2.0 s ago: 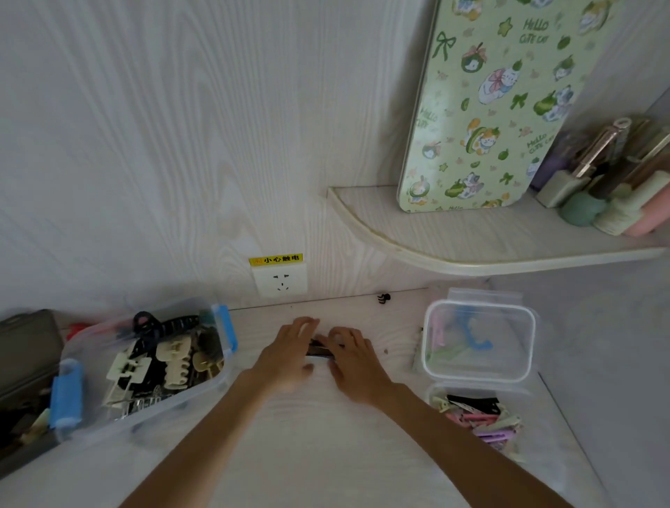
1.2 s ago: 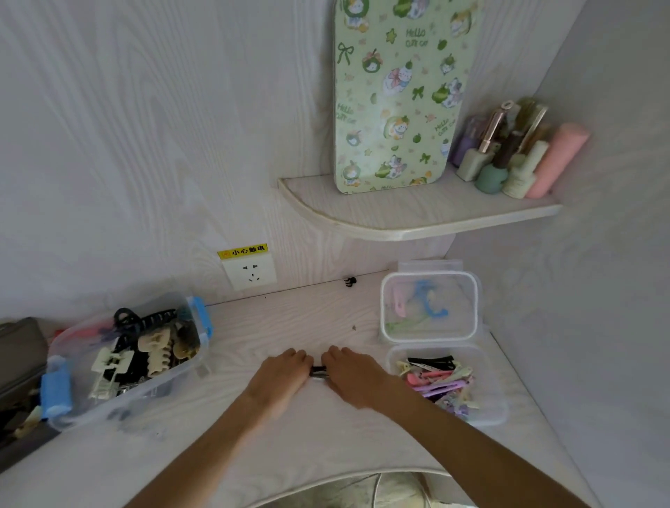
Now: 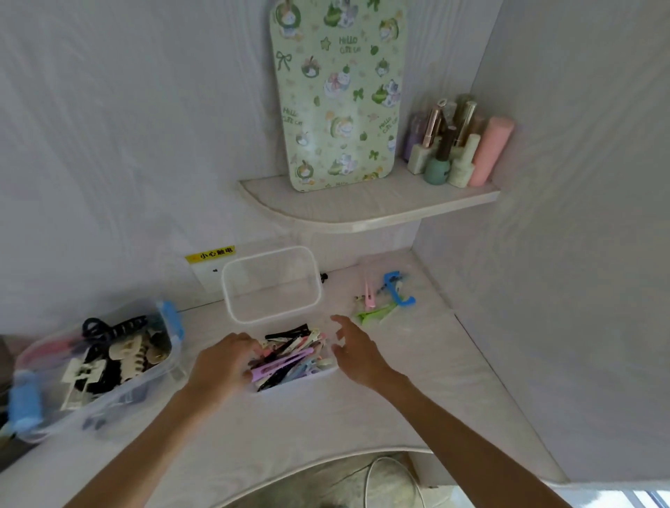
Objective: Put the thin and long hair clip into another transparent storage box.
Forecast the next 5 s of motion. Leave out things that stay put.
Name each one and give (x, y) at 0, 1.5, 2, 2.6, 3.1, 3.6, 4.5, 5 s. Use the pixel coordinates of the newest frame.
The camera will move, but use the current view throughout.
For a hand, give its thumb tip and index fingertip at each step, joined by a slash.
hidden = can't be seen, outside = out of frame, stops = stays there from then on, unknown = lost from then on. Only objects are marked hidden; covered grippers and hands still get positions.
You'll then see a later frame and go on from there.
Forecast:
small clear hinged storage box: (288, 356) (270, 329) stops
pink and green long hair clips: (372, 304) (378, 336) (366, 370) (360, 356) (254, 315) (264, 321) stops
black long hair clip: hidden (395, 316) (395, 316) (391, 354) (283, 324) hidden hidden hidden
white thin hair clips: hidden (366, 387) (366, 387) (366, 387) (366, 387) (366, 387) (352, 367) (307, 293)
yellow-green patterned hair clip: hidden hidden hidden hidden (330, 368) (330, 368) (294, 334) hidden
left hand: (256, 370)/(265, 344) (358, 377)/(384, 344) (348, 390)/(376, 352) (348, 365)/(348, 348) (254, 325)/(249, 307) (314, 353)/(315, 347) (277, 354)/(284, 331) (253, 349)/(251, 330)
right hand: (333, 343)/(330, 315) (420, 307)/(412, 309) (406, 371)/(401, 337) (399, 354)/(398, 351) (292, 328)/(280, 315) (363, 401)/(361, 348) (357, 364)/(356, 363) (302, 292)/(298, 290)

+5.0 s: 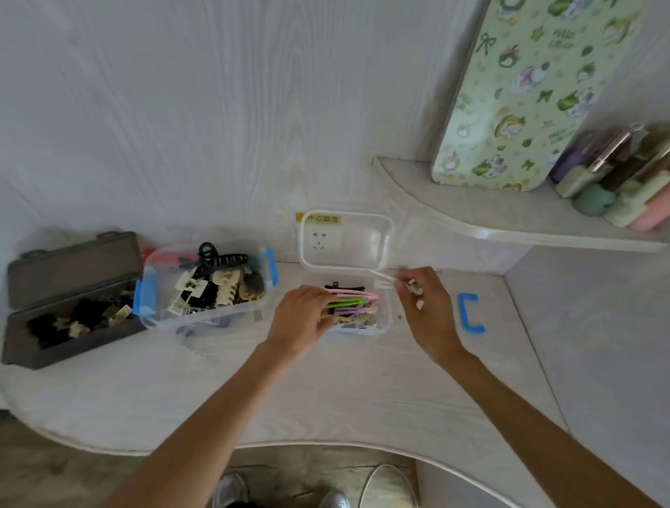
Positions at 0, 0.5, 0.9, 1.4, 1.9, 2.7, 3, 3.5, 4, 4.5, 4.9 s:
clear storage box with blue latches: (206, 286) (206, 286) (206, 286) (206, 286) (206, 286) (225, 291) (261, 307) stops
dark grey hinged storage box: (75, 317) (75, 317) (75, 317) (75, 317) (75, 317) (75, 317) (75, 317) (63, 323) (54, 351) (50, 339) (50, 339)
white thin hair clips: (403, 285) (376, 313) (378, 309) (378, 309) hidden hidden hidden hidden hidden hidden hidden
teal and black long hair clips: hidden hidden hidden hidden hidden hidden (190, 257) (190, 257) (190, 257) (190, 261) (194, 275)
left hand: (332, 318)/(335, 300) (313, 317)/(315, 298) (210, 342)/(223, 325) (182, 373)/(191, 357) (323, 302)/(332, 294) (151, 298)/(156, 301) (174, 289)/(187, 282) (149, 326)/(145, 285) (138, 299)/(107, 287) (97, 264)/(101, 257) (127, 280)/(126, 275)
right hand: (400, 282)/(396, 278) (382, 311)/(372, 298) (295, 330)/(285, 326) (213, 361)/(207, 352) (362, 301)/(353, 291) (250, 273)/(265, 276) (214, 237)/(219, 237) (206, 278)/(218, 272) (188, 279)/(193, 272) (215, 277)/(216, 257) (210, 279)/(214, 270)

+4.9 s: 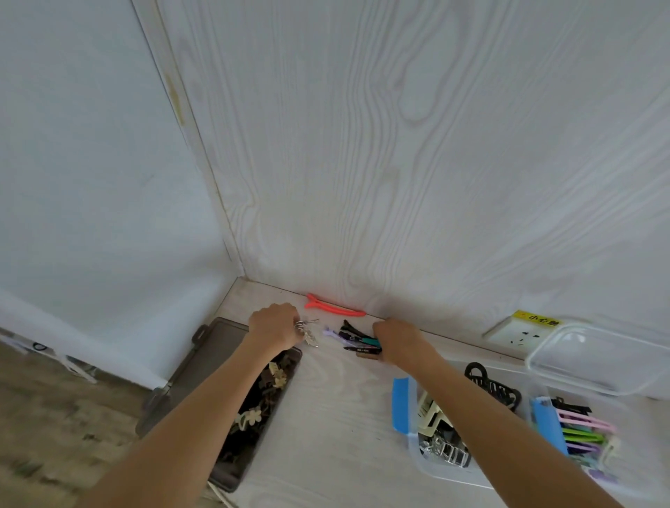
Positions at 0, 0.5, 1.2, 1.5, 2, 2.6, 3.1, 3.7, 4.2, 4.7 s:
teal and black long hair clips: (359, 335) (356, 326) (565, 366) outside (599, 429) (592, 421) stops
thin black hair clip: (361, 349) (413, 348) (500, 347) (625, 430) (566, 415) hidden hidden hidden hidden hidden
lilac long hair clip: (335, 336) (335, 336) (335, 336) (335, 336) (335, 336) (335, 336) (341, 357) (341, 308) (590, 403) hidden
rose-gold thin hair clip: hidden hidden hidden (364, 360) (364, 360) (364, 360) (351, 360) (386, 314) hidden hidden
left hand: (301, 332)/(296, 322) (326, 333)/(326, 291) (518, 359)/(514, 351) (648, 433)/(635, 421) (582, 437)/(553, 402) (344, 342)/(356, 330) (329, 358)/(328, 341) (334, 309)/(337, 312) (586, 399)/(582, 393) (520, 348)/(516, 339)
right hand: (378, 346)/(378, 333) (361, 339)/(367, 341) (558, 380)/(550, 374) outside (603, 435)/(587, 417) (479, 359)/(462, 347) (370, 350)/(365, 328) (402, 313)/(395, 312) (607, 460)/(598, 437) (603, 392)/(582, 373)

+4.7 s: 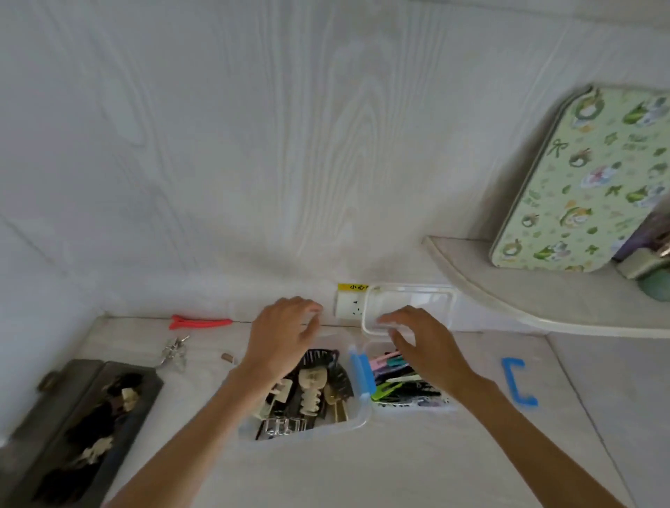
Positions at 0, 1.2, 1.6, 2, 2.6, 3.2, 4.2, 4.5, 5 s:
clear storage box with blue latches: (304, 390) (304, 390) (304, 390) (304, 390) (304, 390) (304, 390) (267, 347) stops
coral red long hair clip: (200, 323) (209, 299) (428, 344) (400, 369) stops
tan long hair clip: (229, 359) (246, 294) (416, 376) (418, 384) (418, 384) (418, 384) (418, 384) hidden hidden
silver metal claw clip: (174, 352) (174, 352) (174, 352) (174, 352) (174, 352) (204, 326) (262, 357) (263, 360) (264, 364)
left hand: (320, 311)/(325, 306) (203, 308)/(208, 293) (415, 338)/(419, 332) (415, 365)/(422, 342) (106, 334)/(116, 315) (190, 325)/(194, 315) (210, 331)/(206, 319) (283, 329)/(281, 305) (394, 419)/(420, 372)
right hand: (391, 330)/(376, 320) (259, 305)/(254, 302) (423, 374)/(417, 383) (451, 361)/(439, 355) (188, 351)/(154, 326) (206, 328)/(207, 320) (279, 345)/(262, 337) (413, 359)/(401, 340) (440, 374)/(433, 361)

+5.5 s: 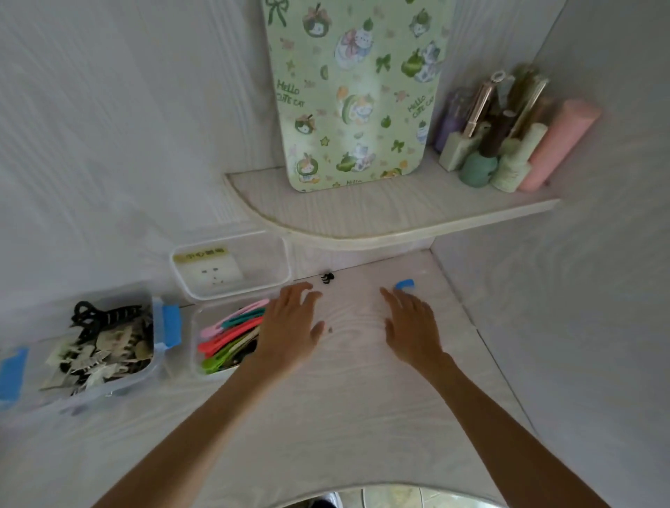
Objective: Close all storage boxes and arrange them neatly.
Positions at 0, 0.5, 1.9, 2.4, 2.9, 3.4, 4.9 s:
dark grey hinged storage box: hidden hidden outside (3, 490) outside outside outside
left hand: (326, 316)/(320, 283) (340, 286)/(329, 270) outside outside outside outside outside
right hand: (386, 319)/(384, 285) (390, 317)/(381, 286) outside outside outside outside outside

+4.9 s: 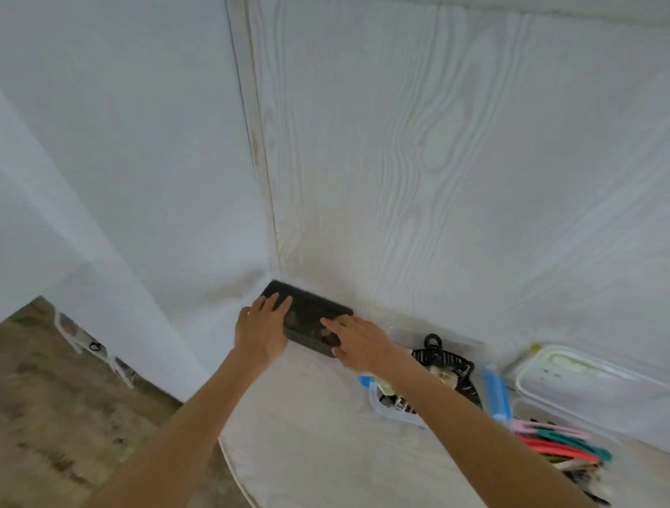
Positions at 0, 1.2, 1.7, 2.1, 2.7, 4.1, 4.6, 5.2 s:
clear storage box with blue latches: (434, 382) (434, 382) (434, 382) (434, 382) (434, 382) (439, 393) (392, 366) (401, 371)
dark grey hinged storage box: (307, 317) hidden (289, 309) stops
clear lid with blue handle: hidden outside outside (548, 496) (440, 377) (444, 378) (395, 353) (404, 357)
left hand: (284, 325)/(290, 289) outside outside (492, 443)/(490, 406) (381, 343)/(370, 329) (377, 348)/(373, 362) (343, 320)/(336, 325) (460, 345)/(467, 325)
right hand: (334, 342)/(323, 313) outside outside (605, 448)/(586, 452) (490, 374)/(500, 366) (499, 379)/(509, 385) (447, 363)/(460, 368) (661, 453)/(659, 437)

